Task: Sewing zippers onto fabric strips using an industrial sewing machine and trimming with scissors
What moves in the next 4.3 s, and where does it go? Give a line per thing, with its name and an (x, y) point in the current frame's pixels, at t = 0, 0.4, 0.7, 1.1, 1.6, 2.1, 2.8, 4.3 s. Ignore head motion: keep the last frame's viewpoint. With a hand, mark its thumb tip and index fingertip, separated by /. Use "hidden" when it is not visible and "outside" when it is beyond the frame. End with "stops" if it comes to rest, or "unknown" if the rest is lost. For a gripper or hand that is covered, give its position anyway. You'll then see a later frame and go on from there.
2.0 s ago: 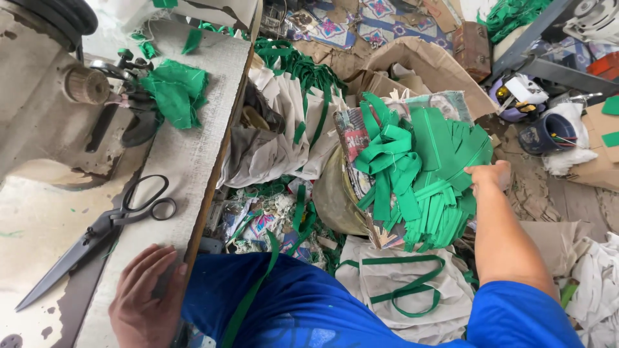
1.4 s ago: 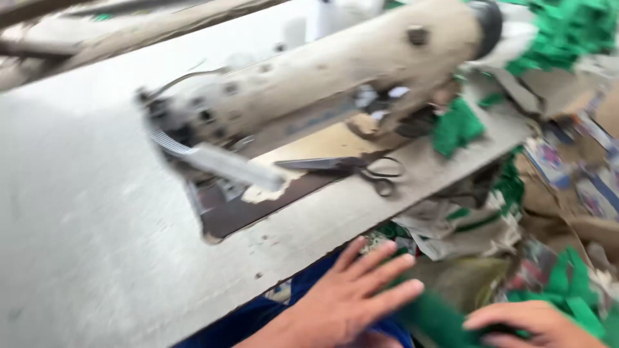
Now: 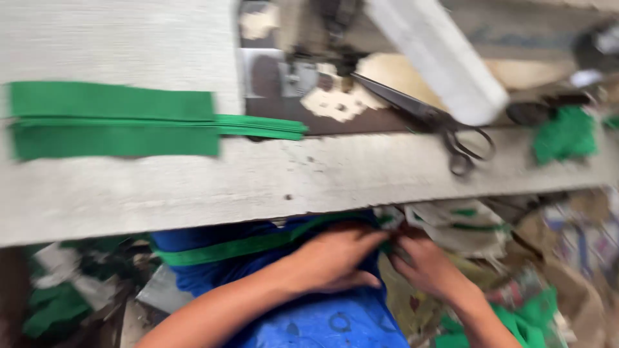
green fabric panel with zipper: (131, 122) (131, 122) (151, 123) (147, 119) (128, 120) (118, 101) (124, 97) (120, 93)
long narrow green fabric strip: (266, 242) (299, 271) (208, 127) (204, 125) (130, 124) (135, 107) (137, 109) (139, 103)
left hand: (375, 287)/(391, 230) (267, 340)/(241, 289) (136, 115)/(176, 110) (156, 113)/(184, 111) (263, 138)/(270, 141) (252, 118)/(263, 121) (253, 103)/(272, 110) (264, 106)/(279, 106)
right hand: (392, 259)/(393, 247) (368, 263)/(369, 254) (309, 138)/(306, 134) (303, 132)/(293, 134) (305, 147)/(291, 137) (341, 117)/(347, 120) (308, 142)/(306, 127) (300, 154)/(303, 110)

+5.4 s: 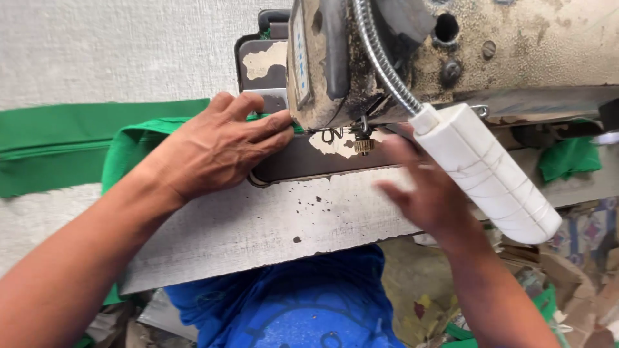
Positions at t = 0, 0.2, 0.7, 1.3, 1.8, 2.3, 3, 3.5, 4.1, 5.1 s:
green fabric panel with zipper: (102, 145) (110, 147) (102, 142) (99, 138) (98, 134) (93, 135) (85, 138) outside outside outside
long narrow green fabric strip: (121, 150) (124, 156) (120, 145) (120, 139) (119, 131) (121, 142) (111, 169) (110, 319) (18, 294) (63, 291)
large black metal scissors: (411, 138) (411, 138) (411, 138) (411, 138) (411, 138) (449, 174) (434, 168) (434, 168) (301, 222) (206, 254)
left hand: (262, 150)/(290, 134) (265, 150)/(287, 136) (257, 150)/(287, 133) (257, 141)/(281, 128) (254, 135)/(282, 110) (246, 99)/(265, 76) (278, 71)/(274, 65) (123, 22)/(125, 23) (103, 142)/(61, 122) (129, 161)/(77, 122)
right hand: (379, 184)/(387, 139) (504, 157)/(548, 146) (501, 176)/(548, 144) (497, 175)/(543, 145) (492, 184)/(541, 154) (467, 185)/(465, 188) outside unknown

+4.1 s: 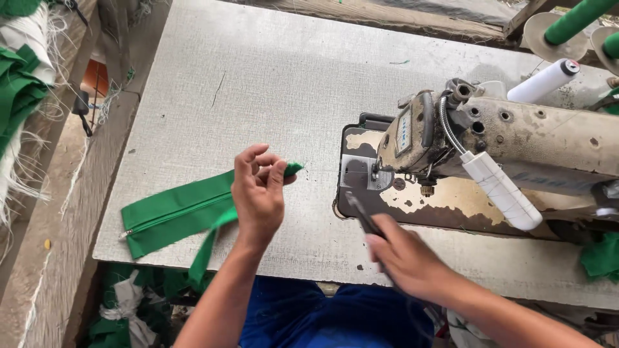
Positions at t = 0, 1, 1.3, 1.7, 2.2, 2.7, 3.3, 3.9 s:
green fabric panel with zipper: (193, 206) (196, 203) (187, 211) (224, 200) (274, 176) (267, 160) (256, 171) (255, 176)
long narrow green fabric strip: (213, 235) (229, 244) (260, 225) (328, 198) (365, 199) (258, 238) (265, 238) (260, 245)
large black metal scissors: (379, 242) (332, 230) (457, 224) (478, 209) (530, 236) (530, 236) (490, 260) (369, 242)
left hand: (282, 163)/(267, 149) (288, 177)/(274, 151) (262, 197)/(246, 159) (323, 204)/(325, 189) (360, 202)/(362, 197) (350, 179)/(351, 179) (326, 169)/(334, 168) (325, 177)/(331, 175)
right hand: (372, 236)/(369, 236) (316, 204)/(321, 217) (443, 222)/(441, 206) (468, 209)/(468, 191) (380, 229)/(379, 207) (394, 232)/(400, 205) (501, 314)/(500, 286) (362, 300)/(360, 295)

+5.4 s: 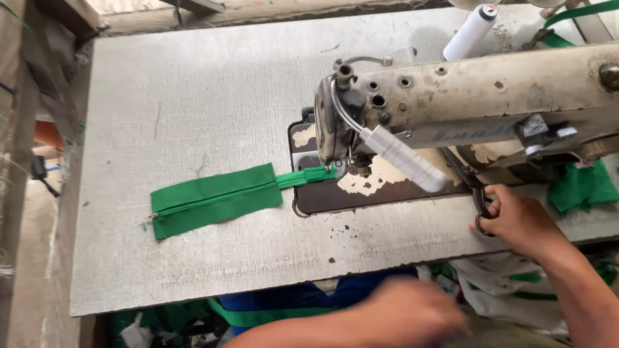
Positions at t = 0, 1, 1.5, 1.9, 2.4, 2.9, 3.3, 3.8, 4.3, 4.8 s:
green fabric panel with zipper: (227, 198) (197, 256) (266, 105) (205, 172) (212, 174) (214, 172) (215, 176) (218, 178) stops
left hand: (435, 322)/(433, 304) (263, 262)/(276, 250) (266, 193)/(266, 175) (277, 258)/(281, 219) (280, 267)/(288, 247) (290, 256)/(281, 239) (283, 253)/(283, 246) (288, 257)/(285, 256) (285, 260)/(280, 258) (283, 257)/(279, 255)
right hand: (474, 227)/(487, 201) (334, 240)/(323, 231) (317, 221)/(307, 221) (301, 258)/(287, 251) (301, 257)/(290, 247) (287, 247)/(292, 238) (290, 250)/(283, 241) (293, 253)/(291, 248) (294, 255)/(297, 251) (289, 251)/(298, 248)

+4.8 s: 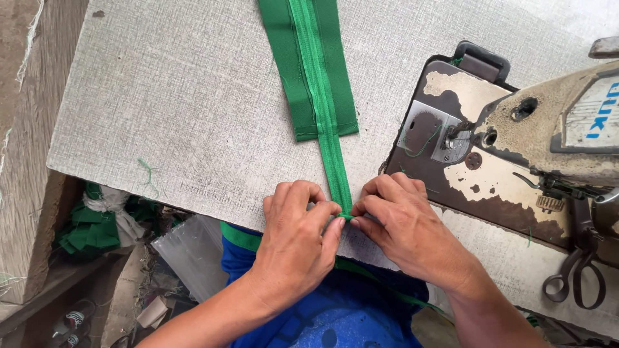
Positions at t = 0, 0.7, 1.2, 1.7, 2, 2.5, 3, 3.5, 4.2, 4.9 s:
green fabric panel with zipper: (313, 82) (314, 88) (313, 99) (301, 118) (268, 136) (293, 101) (312, 92) (306, 85) (294, 79) (313, 78)
left hand: (341, 222)/(338, 217) (339, 219)/(330, 225) (332, 221)/(333, 216) (335, 262)/(345, 245) (343, 274)/(353, 268) (416, 193)/(412, 193) (427, 156)/(422, 158) (434, 172)/(431, 165) (427, 181)/(422, 133) (422, 190)/(399, 187)
right hand: (352, 219)/(360, 218) (351, 213)/(366, 220) (363, 211)/(361, 205) (342, 263)/(351, 242) (359, 271)/(355, 262) (464, 201)/(465, 187) (438, 214)/(443, 194) (422, 220)/(438, 189) stops

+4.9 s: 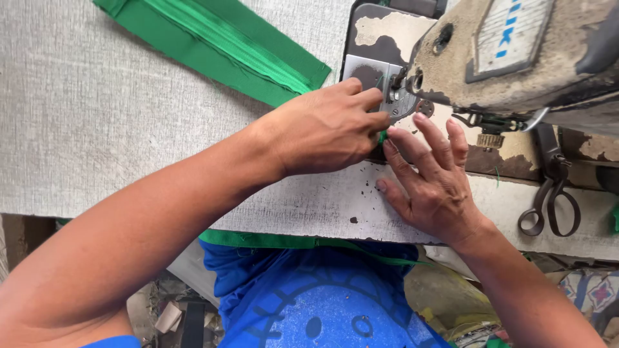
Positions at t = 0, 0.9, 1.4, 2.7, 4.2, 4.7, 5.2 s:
green fabric panel with zipper: (227, 48) (229, 32) (230, 33) (236, 39) (232, 12) outside (276, 20)
left hand: (373, 148)/(350, 150) (378, 124)/(370, 114) (382, 125)/(379, 113) (371, 125)/(388, 105) (366, 121)/(382, 106) (379, 112)/(386, 98) (379, 93)/(364, 94)
right hand: (379, 180)/(384, 145) (377, 168)/(396, 118) (377, 168)/(395, 117) (384, 159)/(397, 111) unknown

